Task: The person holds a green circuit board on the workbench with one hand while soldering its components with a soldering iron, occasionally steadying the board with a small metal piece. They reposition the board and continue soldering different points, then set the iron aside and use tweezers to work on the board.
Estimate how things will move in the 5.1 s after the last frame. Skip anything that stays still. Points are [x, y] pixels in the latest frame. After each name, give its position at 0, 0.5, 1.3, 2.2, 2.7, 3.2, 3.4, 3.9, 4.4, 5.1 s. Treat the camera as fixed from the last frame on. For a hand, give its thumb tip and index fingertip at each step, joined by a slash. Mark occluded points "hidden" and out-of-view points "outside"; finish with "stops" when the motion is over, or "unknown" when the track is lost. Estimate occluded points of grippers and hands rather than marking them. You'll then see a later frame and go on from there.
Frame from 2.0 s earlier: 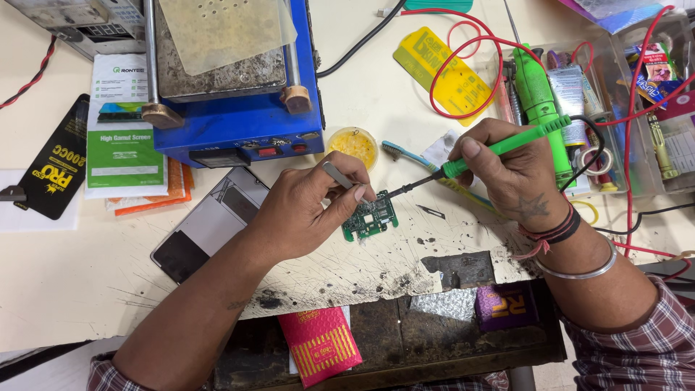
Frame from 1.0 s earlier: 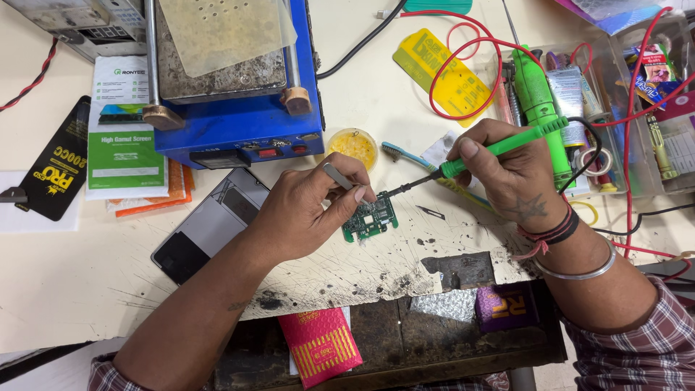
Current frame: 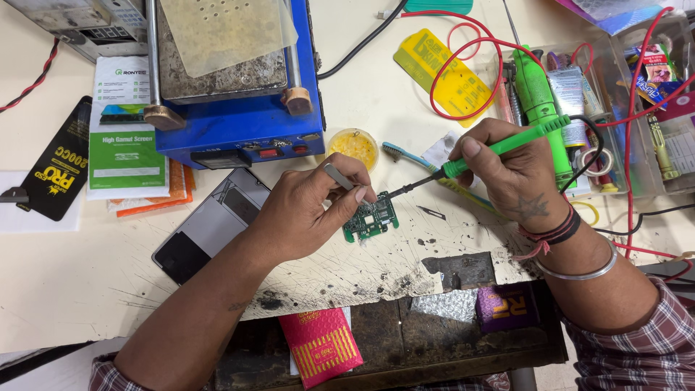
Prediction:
green soldering iron: [495, 149] [498, 148] [500, 146] [501, 146] [502, 146] [503, 147] [502, 148] [504, 151] [536, 168] [514, 291]
metal tweezers: [343, 179] [343, 179] [342, 179] [343, 180] [343, 179] [344, 180] [343, 181] [344, 181] [344, 182] [351, 197]
left hand: [364, 191]/[360, 184] [364, 191]/[360, 184] [363, 191]/[359, 183] [364, 191]/[360, 184] [364, 191]/[360, 183] [365, 191]/[361, 183] [364, 192]/[360, 185] [364, 191]/[360, 183] [365, 193]/[361, 184] [373, 202]/[370, 195]
right hand: [467, 144]/[460, 159] [470, 142]/[463, 157] [473, 139]/[465, 155] [473, 139]/[466, 155] [475, 140]/[467, 155] [476, 140]/[468, 156] [475, 143]/[467, 158] [478, 144]/[470, 159] [515, 150]/[498, 157] [501, 268]/[508, 264]

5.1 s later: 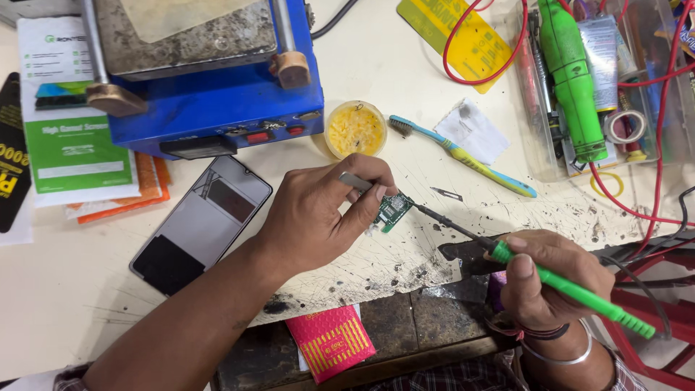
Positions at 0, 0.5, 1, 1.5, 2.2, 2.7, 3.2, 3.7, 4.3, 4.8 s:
green soldering iron: [541, 275] [526, 293] [537, 282] [564, 265] [550, 258] stops
metal tweezers: [359, 184] [365, 199] [362, 200] [358, 193] [359, 199] stops
left hand: [386, 188]/[382, 181] [388, 200]/[389, 182] [389, 201]/[389, 186] [387, 195]/[384, 183] [389, 204]/[387, 181] stops
right hand: [527, 251]/[532, 245] [505, 269]/[511, 254] [526, 266]/[526, 253] [557, 249]/[547, 233] [539, 242]/[529, 234] [542, 241]/[530, 232] stops

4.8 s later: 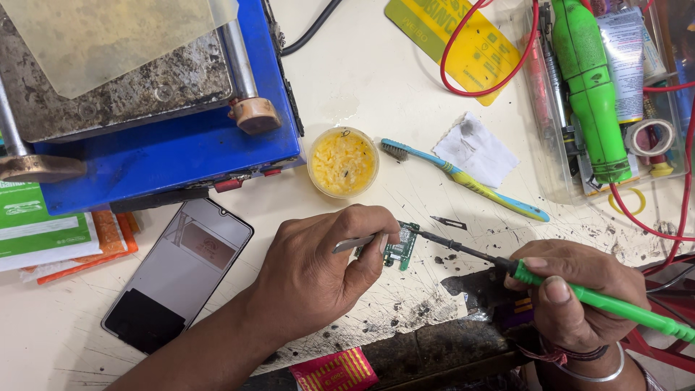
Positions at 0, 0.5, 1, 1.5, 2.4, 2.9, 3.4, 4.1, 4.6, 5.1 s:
green soldering iron: [567, 290] [568, 289] [617, 270] [535, 220] [589, 253] [563, 271] stops
metal tweezers: [355, 242] [356, 241] [358, 233] [256, 228] [315, 218] [344, 217] stops
green circuit board: [395, 244] [395, 244] [397, 253] [383, 264] [385, 268] [393, 252] stops
left hand: [384, 245]/[383, 222] [385, 243]/[384, 222] [388, 238]/[384, 223] [311, 212]/[305, 203] [357, 223]/[352, 209] [375, 224]/[371, 212] stops
right hand: [560, 273]/[545, 261] [559, 274]/[545, 261] [617, 257]/[606, 239] [504, 213]/[498, 190] [588, 240]/[566, 226] [549, 256]/[533, 243] [556, 256]/[541, 250] stops

